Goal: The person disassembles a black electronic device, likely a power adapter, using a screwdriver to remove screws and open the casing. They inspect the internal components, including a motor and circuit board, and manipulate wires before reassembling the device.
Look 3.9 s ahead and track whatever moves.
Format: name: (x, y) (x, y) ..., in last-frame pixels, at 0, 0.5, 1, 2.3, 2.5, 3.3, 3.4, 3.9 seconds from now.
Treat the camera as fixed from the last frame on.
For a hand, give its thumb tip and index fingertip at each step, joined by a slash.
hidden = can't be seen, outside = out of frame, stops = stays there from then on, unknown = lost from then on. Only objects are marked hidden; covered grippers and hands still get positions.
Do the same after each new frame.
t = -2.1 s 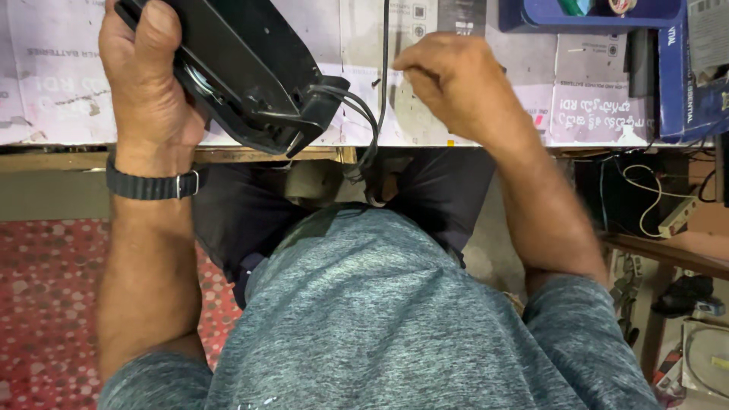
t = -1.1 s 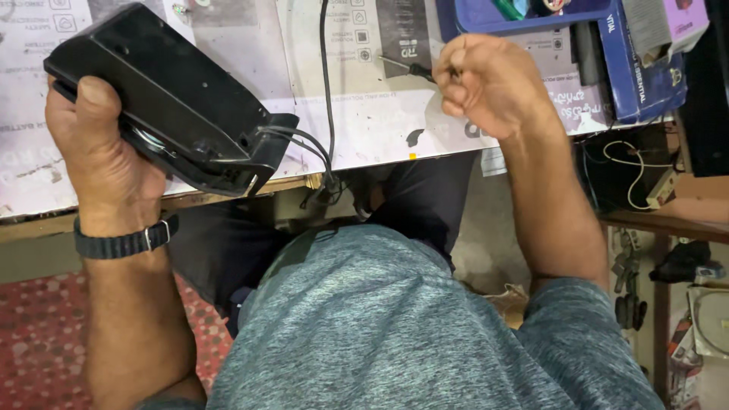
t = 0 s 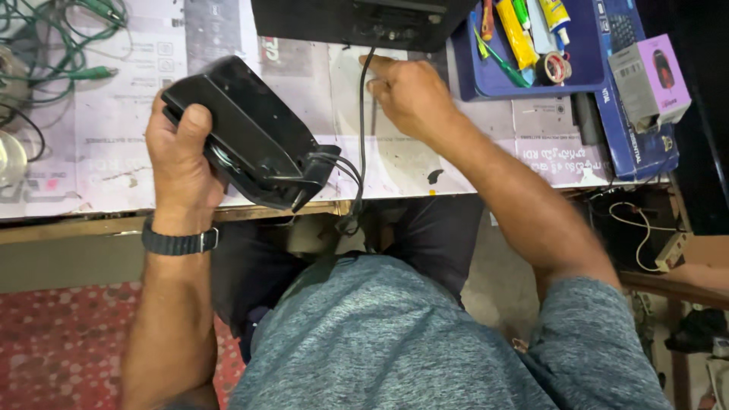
black speaker casing: (253, 123) (258, 125) (257, 123) (259, 120) (253, 125) (239, 131) (232, 127) (224, 123)
black front panel with speaker driver: (228, 163) (231, 164) (229, 160) (233, 160) (229, 167) (215, 172) (210, 168) (196, 166)
left hand: (197, 108)/(199, 84) (200, 109)/(204, 80) (202, 108)/(205, 79) (204, 112)/(205, 80) (200, 120)/(197, 90) (186, 130)/(191, 105) (184, 128)/(188, 104) (175, 129)/(187, 111)
right hand: (374, 83)/(365, 55) (377, 77)/(357, 52) (367, 89)/(371, 84) (376, 79)/(375, 74) (446, 84)/(442, 93) (444, 126)/(452, 123) (473, 129)/(470, 123) (484, 134)/(480, 119)

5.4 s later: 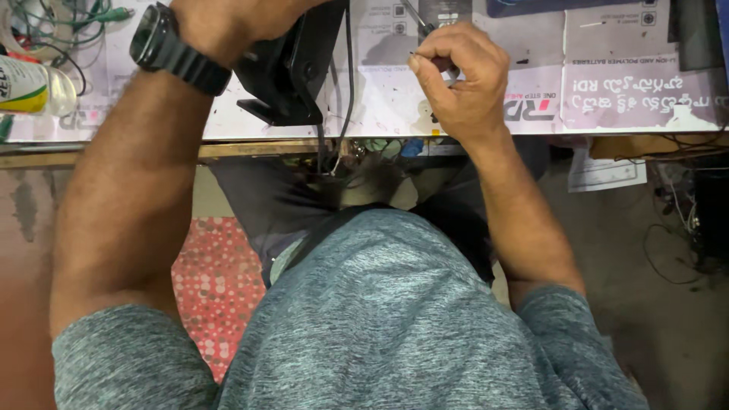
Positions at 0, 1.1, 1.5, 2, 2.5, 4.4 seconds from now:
black speaker casing: (302, 55) (275, 56) (263, 56) (257, 49) (279, 60) hidden
black front panel with speaker driver: (256, 66) (239, 68) (231, 69) (221, 78) (241, 84) hidden
black speaker cable: (321, 142) (321, 142) (321, 142) (321, 142) (321, 142) (390, 119)
right hand: (416, 58)/(424, 57) (421, 27)/(429, 14) (390, 79)/(388, 74) (527, 69)/(530, 60) (417, 99)/(430, 63) (356, 146)/(380, 145)

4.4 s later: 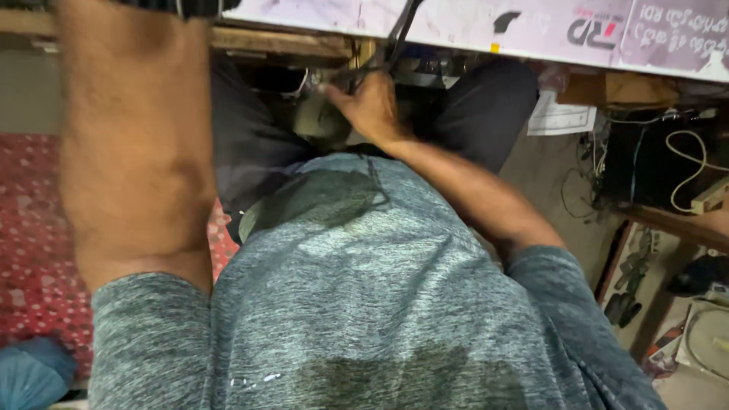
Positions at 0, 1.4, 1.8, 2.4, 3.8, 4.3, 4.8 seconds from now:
black front panel with speaker driver: hidden hidden hidden hidden (57, 2) outside outside
black speaker cable: (382, 63) (518, 124) (579, 149) outside (328, 24) (326, 13) outside
right hand: (330, 91)/(356, 92) (525, 153)/(532, 146) (649, 161)/(645, 159) outside (354, 132)/(356, 142) unknown

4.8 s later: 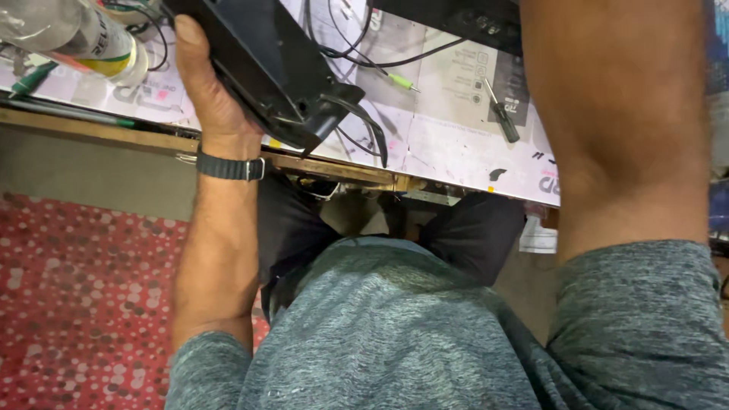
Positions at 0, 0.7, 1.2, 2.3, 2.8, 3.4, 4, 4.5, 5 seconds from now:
black speaker casing: (273, 59) (286, 88) (296, 101) (325, 99) (330, 95) (349, 92) (398, 82) (407, 82) (409, 84)
black front panel with speaker driver: (233, 85) (247, 114) (262, 129) (291, 117) (284, 111) (291, 102) (325, 91) (330, 89) (332, 89)
black speaker cable: (374, 128) (395, 144) (408, 140) (396, 84) (396, 84) (396, 84) hidden hidden hidden
left hand: (180, 28)/(233, 10) (196, 59)/(241, 38) (239, 89)/(248, 50) (270, 66)/(288, 57) (284, 76)/(289, 49) (283, 85)/(295, 56) (320, 82)/(299, 33) (322, 70)/(321, 26) (311, 61)/(326, 30)
right hand: (433, 50)/(429, 13) (383, 159)/(384, 139) (408, 148)/(392, 104) (349, 159)/(366, 92) (353, 161)/(377, 93) (378, 149)/(380, 94) (439, 123)/(398, 88) (463, 119)/(414, 90) (467, 115)/(417, 87)

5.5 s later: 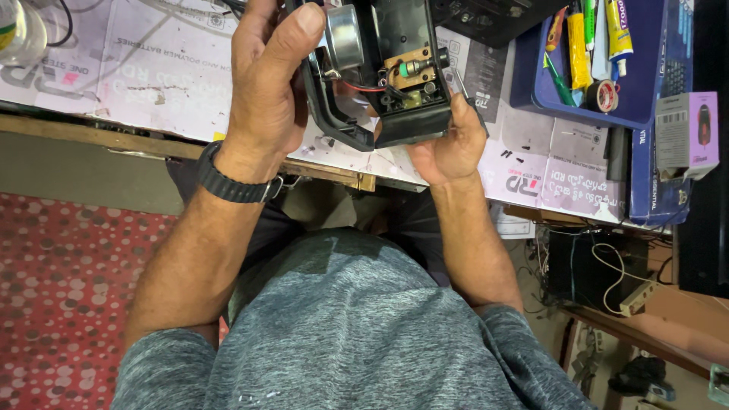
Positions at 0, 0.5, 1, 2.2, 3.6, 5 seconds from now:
black speaker casing: (404, 63) (407, 66) (426, 73) (432, 61) (427, 68) (392, 81)
black front panel with speaker driver: (328, 63) (328, 65) (331, 81) (323, 69) (347, 96) (296, 88)
left hand: (303, 23)/outside (305, 28)/(323, 4) (326, 88)/(328, 7) (297, 52)/(332, 12) (352, 120)/outside (305, 72)/(315, 29)
right hand: (463, 98)/(406, 71) (464, 100)/(406, 70) (474, 121)/(422, 91) (481, 113)/(436, 75) (471, 124)/(435, 90) (462, 116)/(397, 84)

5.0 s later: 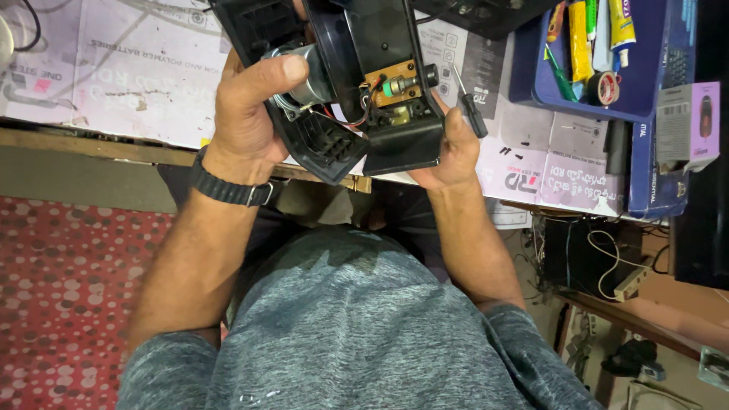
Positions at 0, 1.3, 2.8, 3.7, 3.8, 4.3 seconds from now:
black speaker casing: (387, 74) (367, 68) (300, 65) (318, 85) (312, 80) (273, 78)
black front panel with speaker driver: (287, 85) (275, 85) (287, 122) (300, 134) (300, 136) (265, 128)
black speaker cable: hidden hidden (404, 117) (408, 117) (408, 123) (401, 137)
left hand: (295, 69)/(305, 22) (242, 25)/(278, 23) (279, 94)/(272, 29) (297, 138)/(288, 18) (294, 135)/(286, 24) (248, 119)/(240, 29)
right hand: (461, 110)/(394, 76) (433, 111)/(389, 74) (397, 134)/(400, 118) (395, 142)/(395, 141) (396, 144)/(395, 138) (410, 137)/(416, 103)

